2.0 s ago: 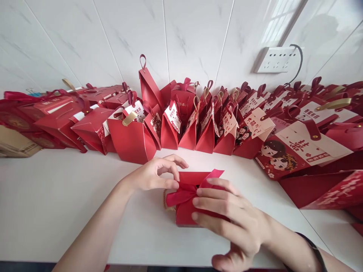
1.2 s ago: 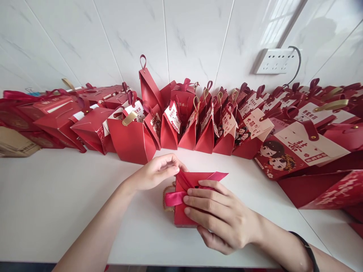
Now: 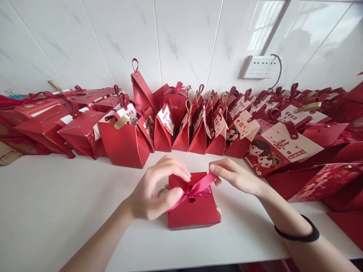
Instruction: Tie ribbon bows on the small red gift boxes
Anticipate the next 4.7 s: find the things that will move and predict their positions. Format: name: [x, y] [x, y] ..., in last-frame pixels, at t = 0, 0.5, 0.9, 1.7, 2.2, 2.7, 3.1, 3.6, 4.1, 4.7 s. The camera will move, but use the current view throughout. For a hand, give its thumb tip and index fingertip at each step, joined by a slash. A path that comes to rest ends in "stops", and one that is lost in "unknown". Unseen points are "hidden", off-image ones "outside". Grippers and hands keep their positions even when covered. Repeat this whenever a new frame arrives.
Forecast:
red gift box with ribbon bow and rope handle: [193, 202] [195, 202] [195, 202] [194, 202] [196, 202] [196, 205] [196, 206] [197, 201] [197, 201] [184, 198]
left hand: [180, 187]/[188, 184] [193, 188]/[191, 192] [192, 188]/[189, 194] [176, 193]/[155, 208] [180, 198]/[165, 209] [175, 202]/[160, 208] [173, 204]/[157, 205] [171, 161]/[168, 170] [168, 163]/[160, 179] [172, 170]/[169, 172]
right hand: [206, 168]/[217, 182] [208, 159]/[211, 170] [209, 151]/[213, 163] [207, 185]/[218, 195] [204, 193]/[219, 198] [211, 193]/[225, 193] [214, 196]/[225, 195] [234, 235]/[245, 228] [207, 170]/[220, 180] [209, 223]/[226, 210]

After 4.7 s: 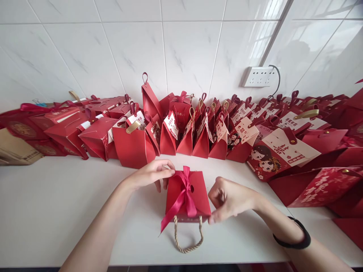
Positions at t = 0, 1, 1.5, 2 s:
red gift box with ribbon bow and rope handle: [188, 196] [189, 173] [196, 164] [194, 164]
left hand: [176, 170]/[174, 173] [174, 203]/[170, 201] [176, 159]/[174, 162] [189, 185]/[198, 187]
right hand: [211, 220]/[228, 209] [201, 189]/[200, 152] [205, 179]/[212, 145] [201, 180]/[209, 147]

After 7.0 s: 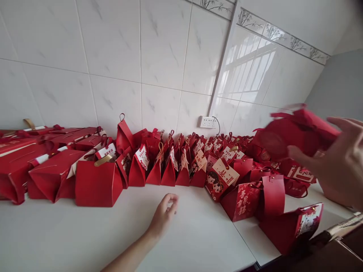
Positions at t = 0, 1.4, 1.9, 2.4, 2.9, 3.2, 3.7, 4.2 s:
red gift box with long-tailed ribbon bow: [295, 138] [166, 191] [166, 195] [167, 196] [167, 195] [167, 194] [166, 189] [166, 189]
left hand: [178, 202]/[179, 201] [159, 194]/[155, 176] [161, 199]/[152, 194] [156, 192]/[152, 197] [155, 195]/[151, 203] [157, 191]/[154, 198] [157, 186]/[155, 194] [156, 185]/[154, 192]
right hand: [283, 151]/[316, 128] [180, 204]/[175, 174] [194, 170]/[186, 188] [176, 186]/[182, 191] [178, 189]/[184, 196] [178, 187]/[185, 194] [179, 184]/[183, 192] [170, 207]/[176, 171]

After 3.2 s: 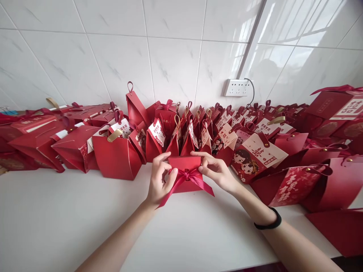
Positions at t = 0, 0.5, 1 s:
right hand: [198, 168]/[207, 176] [199, 164]/[204, 173] [190, 187]/[195, 148]

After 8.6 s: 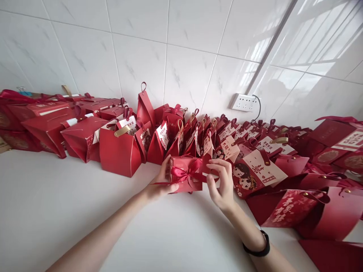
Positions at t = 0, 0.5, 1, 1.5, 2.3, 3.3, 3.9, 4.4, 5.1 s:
left hand: [180, 186]/[171, 154] [180, 183]/[171, 153] [182, 185]/[176, 154] [181, 179]/[173, 176] [178, 177]/[178, 180] [174, 176]/[159, 184] [162, 167]/[160, 171] [173, 169]/[166, 178] [171, 170]/[166, 180]
right hand: [210, 175]/[207, 171] [197, 179]/[205, 188] [202, 178]/[209, 185] [200, 174]/[207, 186] [199, 176]/[204, 189] [200, 175]/[204, 188] [200, 175]/[205, 188] [199, 176]/[204, 191] [200, 182]/[203, 195]

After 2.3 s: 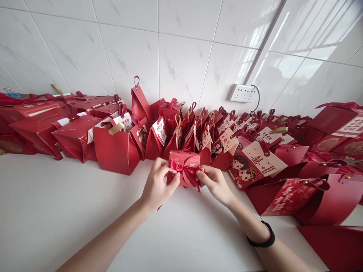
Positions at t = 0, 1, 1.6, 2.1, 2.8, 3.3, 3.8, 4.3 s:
left hand: [177, 172]/[176, 175] [173, 171]/[158, 180] [160, 163]/[159, 166] [171, 164]/[164, 173] [169, 166]/[164, 176] [170, 167]/[166, 175] [183, 184]/[186, 186] [182, 188]/[186, 190]
right hand: [197, 170]/[203, 182] [198, 169]/[204, 181] [199, 168]/[204, 182] [198, 170]/[204, 184] [199, 176]/[203, 188] [192, 186]/[196, 154] [187, 185]/[204, 157] [188, 188]/[206, 161]

